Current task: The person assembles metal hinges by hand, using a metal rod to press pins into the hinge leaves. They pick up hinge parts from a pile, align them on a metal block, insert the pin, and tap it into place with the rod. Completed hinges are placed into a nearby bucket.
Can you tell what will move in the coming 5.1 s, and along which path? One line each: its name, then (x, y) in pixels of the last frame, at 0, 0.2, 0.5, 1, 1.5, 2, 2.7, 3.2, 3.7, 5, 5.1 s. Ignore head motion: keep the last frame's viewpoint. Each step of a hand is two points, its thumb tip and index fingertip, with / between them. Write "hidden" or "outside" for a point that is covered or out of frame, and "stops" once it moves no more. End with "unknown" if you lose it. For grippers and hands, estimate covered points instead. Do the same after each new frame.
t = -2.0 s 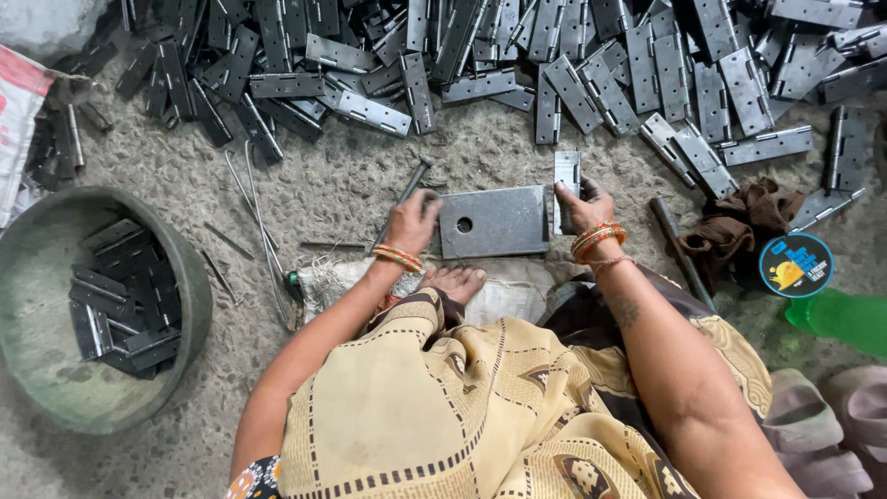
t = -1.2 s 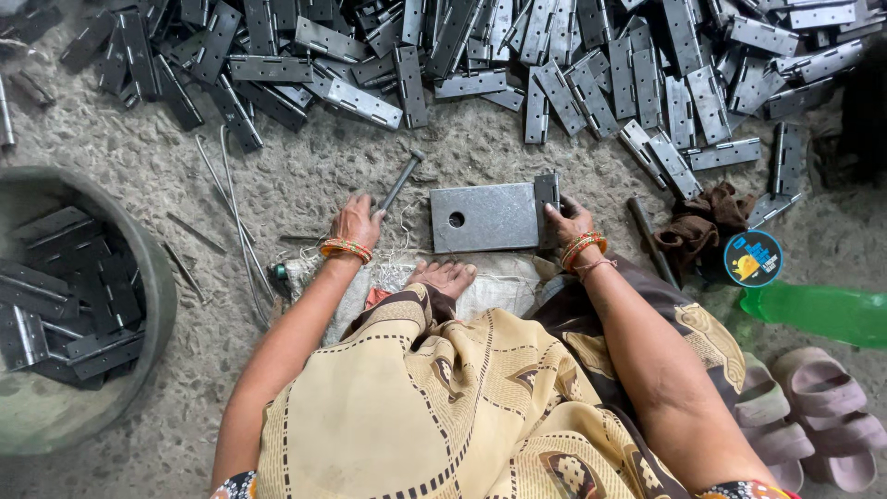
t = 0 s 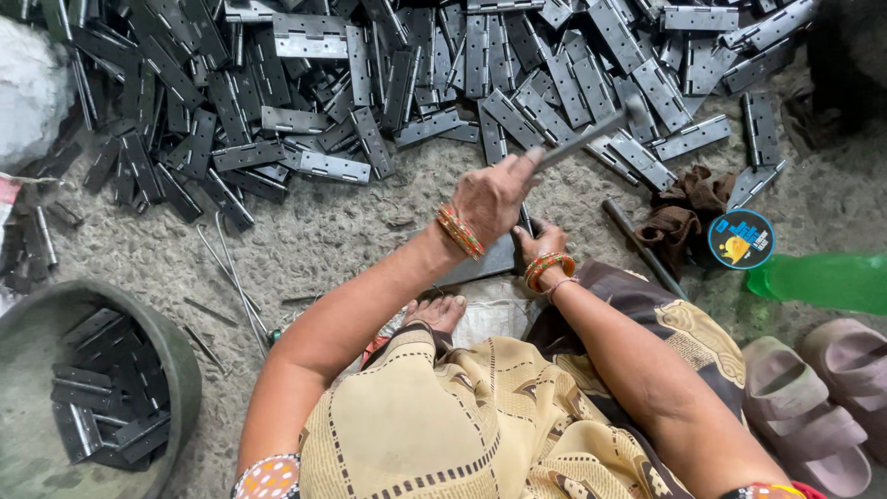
long steel bolt rod: (571, 144) (498, 206) (559, 129) (494, 174) (487, 204) (416, 198) (436, 221) (450, 226) (399, 229) (428, 218) (447, 231)
steel hinge with pin: (524, 229) (516, 228) (514, 220) (508, 223) (507, 227) (487, 221) (478, 225) (472, 232) stops
left hand: (512, 185)/(516, 162) (478, 216)/(481, 204) (511, 163)/(512, 151) (475, 190)/(470, 187) (462, 220)/(466, 206) (409, 224)/(405, 213) (427, 232)/(416, 240) (436, 244)/(422, 246) (421, 229)/(415, 228) (424, 246)/(413, 249) (430, 255)/(416, 260)
right hand: (515, 228)/(523, 221) (512, 228)/(521, 221) (512, 226)/(521, 218) (507, 228)/(518, 221) (506, 232)/(517, 222) (496, 229)/(500, 213) (487, 233)/(493, 224) (482, 238)/(486, 230) (482, 239)/(485, 230) (486, 240)/(499, 212) (487, 240)/(503, 205)

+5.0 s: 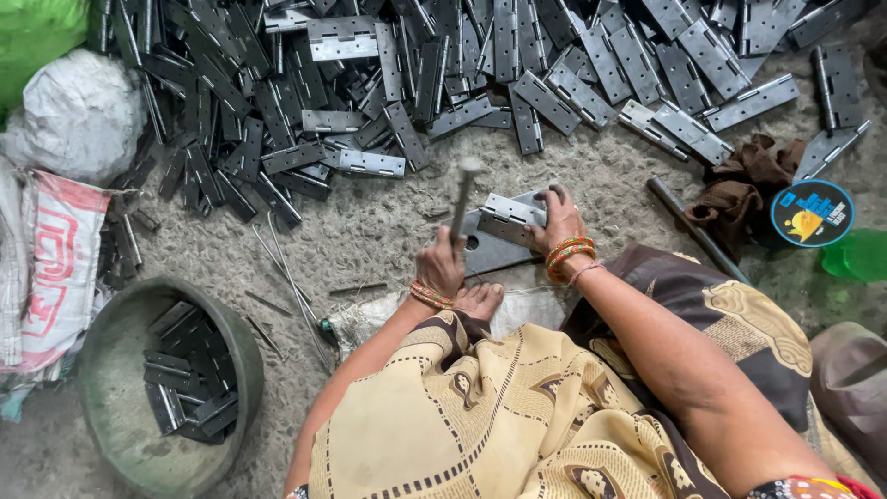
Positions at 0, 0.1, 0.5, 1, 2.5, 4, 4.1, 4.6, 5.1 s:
long steel bolt rod: (460, 208) (483, 220) (469, 233) (425, 250) (443, 229) (431, 244) stops
steel hinge with pin: (513, 220) (512, 221) (521, 223) (505, 211) (497, 201) (523, 195) (544, 205) (543, 211) (536, 208)
left hand: (462, 236)/(452, 240) (470, 245)/(457, 250) (457, 258)/(445, 261) (423, 275)/(413, 281) (433, 251)/(430, 258) (428, 270)/(420, 274) stops
right hand: (527, 226)/(538, 196) (528, 226)/(542, 189) (536, 227)/(547, 200) (524, 207)/(523, 186) (499, 251)/(505, 195) (538, 184)/(534, 178) (554, 187)/(549, 179) (533, 193)/(535, 178) (548, 215)/(542, 194)

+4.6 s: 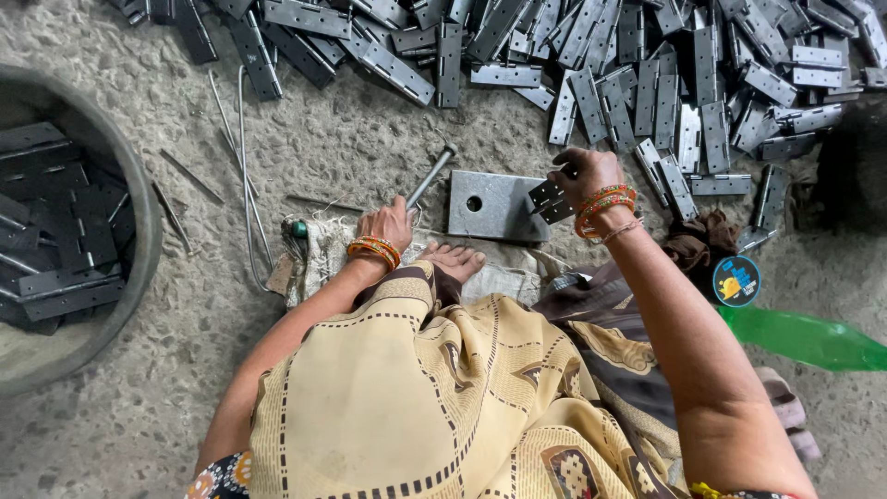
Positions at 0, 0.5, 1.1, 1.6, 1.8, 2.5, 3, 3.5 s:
long steel bolt rod: (424, 183) (425, 184) (404, 184) outside (438, 149) (370, 140) (516, 46) (517, 185)
steel hinge with pin: (554, 195) (551, 191) (531, 182) (528, 192) (528, 188) (530, 192) (527, 192) (523, 197)
left hand: (411, 210)/(400, 212) (414, 211)/(400, 212) (390, 216)/(375, 215) (458, 139)/(448, 131) (520, 193)/(502, 176) (513, 193)/(506, 181) (486, 141)/(473, 154) (496, 215)/(470, 221)
right hand: (554, 176)/(559, 162) (560, 201)/(563, 179) (542, 191)/(542, 177) (521, 192)/(520, 176) (523, 190)/(522, 173) (523, 192)/(523, 174) (520, 194)/(521, 176) (514, 201)/(514, 183)

